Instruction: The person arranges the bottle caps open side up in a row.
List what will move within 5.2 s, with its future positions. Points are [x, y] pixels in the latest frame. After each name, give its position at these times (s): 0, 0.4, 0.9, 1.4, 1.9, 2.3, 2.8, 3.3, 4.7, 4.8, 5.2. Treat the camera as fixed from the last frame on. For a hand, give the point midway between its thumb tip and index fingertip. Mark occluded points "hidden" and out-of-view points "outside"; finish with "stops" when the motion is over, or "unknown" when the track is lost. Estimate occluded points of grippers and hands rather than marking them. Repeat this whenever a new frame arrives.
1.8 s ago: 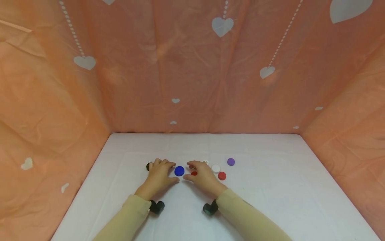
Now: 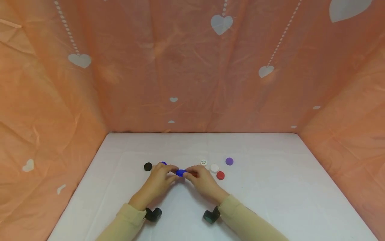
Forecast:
large blue bottle cap: [181, 173] [178, 178] [176, 185] [175, 186] [173, 188] stops
small blue bottle cap: [157, 175] [157, 175] [157, 175] [157, 175] [157, 175] [157, 175] [157, 176] [159, 177] [182, 173] stops
left hand: [176, 175] [173, 178] [170, 182] [171, 187] [164, 181] [153, 175] [154, 177] [156, 178] [179, 174] stops
right hand: [181, 174] [179, 177] [178, 182] [175, 187] [174, 185] [165, 177] [160, 178] [159, 179] [181, 172] [182, 173] [184, 175]

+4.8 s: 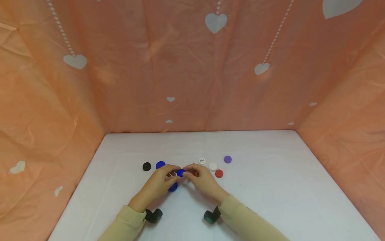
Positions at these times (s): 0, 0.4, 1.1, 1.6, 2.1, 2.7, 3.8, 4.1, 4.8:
small blue bottle cap: [180, 173] [182, 172] [181, 173] [182, 176] [182, 183] [180, 187] stops
left hand: [177, 174] [179, 174] [177, 173] [177, 176] [177, 187] [173, 191] [158, 167] [159, 168] [162, 166]
right hand: [180, 172] [183, 174] [183, 173] [181, 177] [181, 184] [179, 188] [165, 166] stops

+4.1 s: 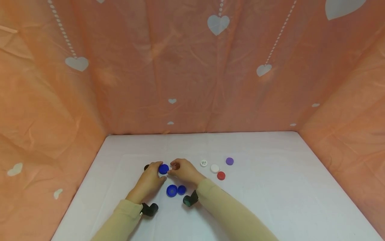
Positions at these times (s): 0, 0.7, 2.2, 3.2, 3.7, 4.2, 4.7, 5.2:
large blue bottle cap: [164, 169] [165, 169] [186, 177] [189, 176] [188, 176] [188, 178] [190, 181] [191, 187]
left hand: [161, 170] [164, 168] [184, 177] [183, 175] [182, 174] [183, 176] [187, 183] [186, 188]
right hand: [167, 169] [168, 171] [187, 178] [190, 177] [190, 177] [188, 180] [190, 183] [191, 188]

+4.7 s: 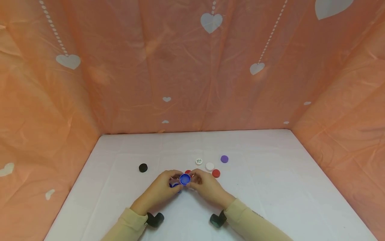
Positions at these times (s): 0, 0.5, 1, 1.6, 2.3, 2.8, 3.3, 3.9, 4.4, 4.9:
left hand: [181, 181] [181, 187] [183, 186] [182, 184] [183, 175] [182, 178] [183, 176] [184, 174] [186, 174] [187, 174]
right hand: [185, 181] [186, 186] [187, 186] [188, 184] [188, 176] [189, 177] [188, 176] [187, 174] [188, 173] [191, 174]

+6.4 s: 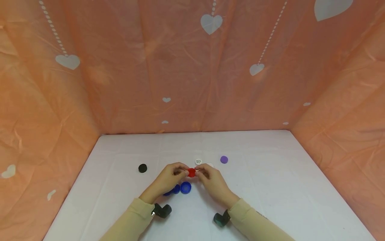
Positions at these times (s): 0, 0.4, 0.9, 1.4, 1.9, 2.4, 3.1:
red bottle cap: [191, 173] [192, 173] [196, 180] [195, 186] stops
left hand: [187, 172] [186, 172] [192, 184] [192, 190] [192, 189] [176, 176] [143, 166]
right hand: [193, 171] [192, 174] [195, 181] [195, 187] [194, 187] [188, 177] [161, 168]

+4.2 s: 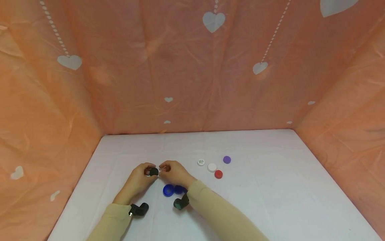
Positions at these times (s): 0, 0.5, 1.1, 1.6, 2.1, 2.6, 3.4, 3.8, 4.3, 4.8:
black bottle cap: [154, 172] [157, 172] [178, 169] [198, 180] [201, 181] [202, 181] [202, 181] [202, 180] [207, 183] [208, 185]
left hand: [153, 172] [156, 171] [175, 170] [196, 181] [198, 182] [199, 182] [197, 181] [198, 179] [204, 185] [205, 188]
right hand: [157, 171] [157, 172] [177, 170] [198, 181] [202, 182] [203, 183] [202, 182] [203, 181] [207, 185] [209, 187]

